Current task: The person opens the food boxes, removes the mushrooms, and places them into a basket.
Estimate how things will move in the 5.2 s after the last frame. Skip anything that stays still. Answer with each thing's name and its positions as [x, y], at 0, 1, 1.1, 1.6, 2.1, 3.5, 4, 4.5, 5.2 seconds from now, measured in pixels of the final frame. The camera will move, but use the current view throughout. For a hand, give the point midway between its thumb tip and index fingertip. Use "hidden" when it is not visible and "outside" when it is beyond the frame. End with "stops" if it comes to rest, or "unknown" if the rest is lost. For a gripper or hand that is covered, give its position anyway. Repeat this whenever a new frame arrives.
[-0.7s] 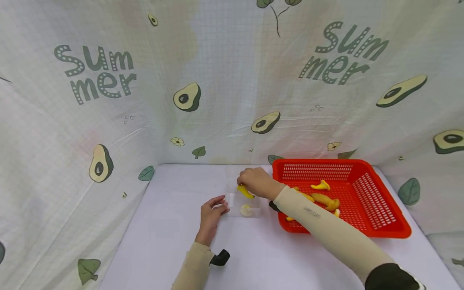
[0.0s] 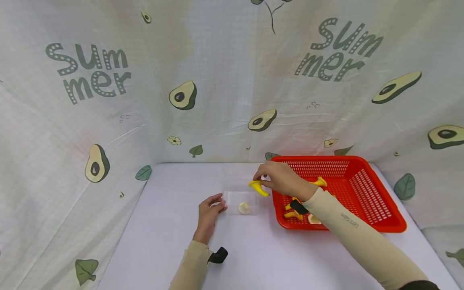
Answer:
curved yellow mushroom: [258, 188] [301, 190] [306, 190] [320, 197] [318, 201] [309, 204] stops
right hand: [258, 186] [304, 187] [308, 188] [319, 195] [316, 200] [287, 195] [262, 195] [247, 203] [244, 207]

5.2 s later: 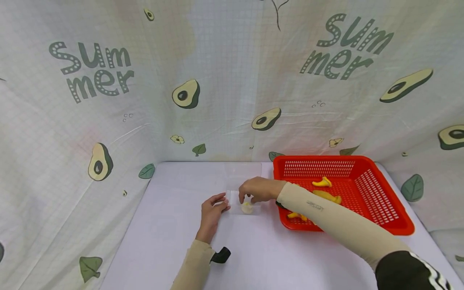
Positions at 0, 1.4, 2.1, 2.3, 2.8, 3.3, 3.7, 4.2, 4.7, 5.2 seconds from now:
yellow mushroom with pale cap: [247, 207] [244, 207] [247, 193] [251, 191] [271, 185] [298, 181] [310, 180] [309, 182] [308, 182] [313, 186]
right hand: [247, 207] [244, 207] [248, 192] [254, 189] [277, 183] [306, 180] [317, 178] [317, 178] [315, 178] [319, 181]

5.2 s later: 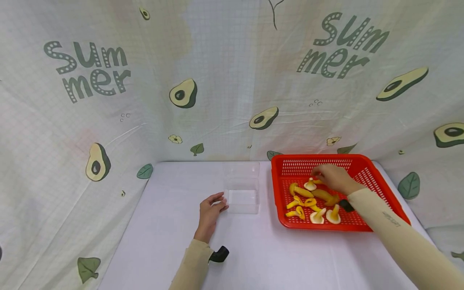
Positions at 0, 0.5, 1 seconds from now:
right hand: [317, 180] [320, 180] [329, 179]

